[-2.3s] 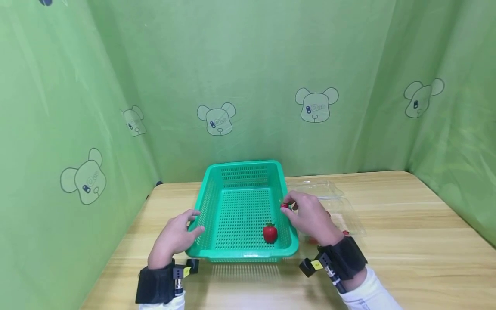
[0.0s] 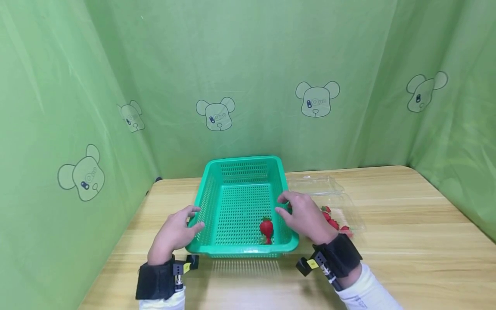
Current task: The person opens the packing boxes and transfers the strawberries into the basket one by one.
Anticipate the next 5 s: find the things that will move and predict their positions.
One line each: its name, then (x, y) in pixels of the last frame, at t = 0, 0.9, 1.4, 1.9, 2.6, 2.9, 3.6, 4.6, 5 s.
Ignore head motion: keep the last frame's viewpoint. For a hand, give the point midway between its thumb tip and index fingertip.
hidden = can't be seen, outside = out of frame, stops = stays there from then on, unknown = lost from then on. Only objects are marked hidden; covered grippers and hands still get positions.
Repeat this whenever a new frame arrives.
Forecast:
right hand: (289, 206) (299, 201) (307, 199) (313, 198) (326, 200) (332, 202) (336, 213) (334, 217) (334, 217)

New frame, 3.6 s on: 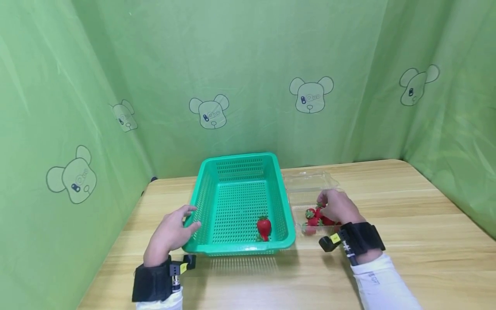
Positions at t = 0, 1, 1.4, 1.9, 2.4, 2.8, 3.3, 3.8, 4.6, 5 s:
conical red strawberry: (319, 213) (320, 212) (320, 211) (320, 211) (319, 210) (319, 208) (318, 207) (317, 205) stops
right hand: (332, 208) (330, 213) (330, 212) (329, 210) (328, 209) (327, 208) (326, 205) (325, 203) (324, 200) (323, 199)

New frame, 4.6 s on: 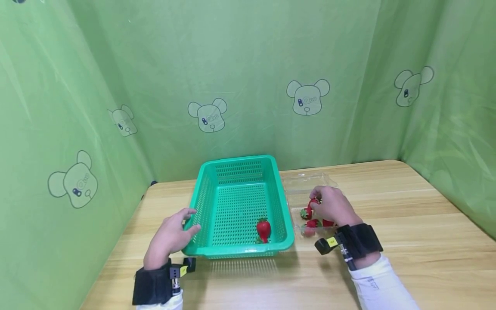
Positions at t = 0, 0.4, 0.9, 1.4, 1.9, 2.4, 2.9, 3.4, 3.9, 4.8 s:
conical red strawberry: (314, 203) (313, 202) (312, 202) (310, 201) (307, 200) (305, 200) (301, 200) (298, 201) (294, 202) (288, 204)
right hand: (322, 201) (322, 200) (321, 198) (319, 197) (316, 197) (313, 197) (310, 198) (308, 199) (303, 201) (297, 204)

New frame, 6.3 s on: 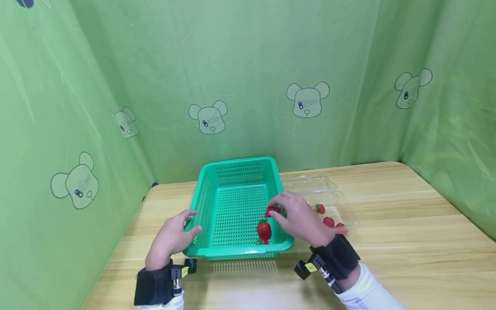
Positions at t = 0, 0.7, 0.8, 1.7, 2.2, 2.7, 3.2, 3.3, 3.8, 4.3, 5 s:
conical red strawberry: (271, 211) (266, 231) stops
right hand: (280, 210) (278, 207) (280, 206) (301, 194) (313, 192) (326, 194) (328, 199) (327, 200) (327, 202) (327, 203) (327, 208)

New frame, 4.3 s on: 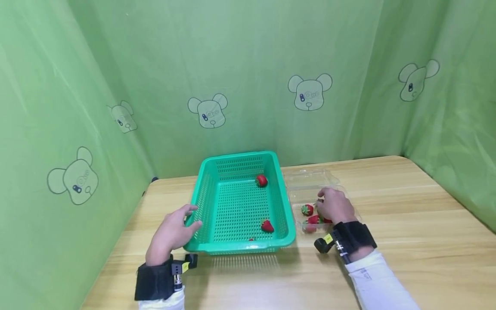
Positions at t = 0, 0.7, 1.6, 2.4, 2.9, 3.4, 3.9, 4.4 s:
long-stemmed red strawberry: (319, 204) (320, 204) (319, 206) (320, 204) (319, 202) (319, 196) (318, 190) (316, 188)
right hand: (329, 199) (329, 203) (332, 208) (330, 203) (329, 201) (327, 196) (326, 193) (322, 191)

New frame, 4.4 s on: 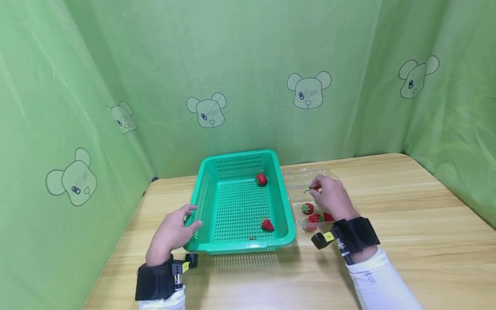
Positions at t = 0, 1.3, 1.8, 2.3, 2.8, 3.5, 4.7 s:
long-stemmed red strawberry: (316, 187) (306, 187) (300, 190) (295, 192) (291, 195) (284, 197) (279, 200)
right hand: (322, 189) (312, 189) (306, 190) (302, 192) (295, 195) (289, 199) (285, 200)

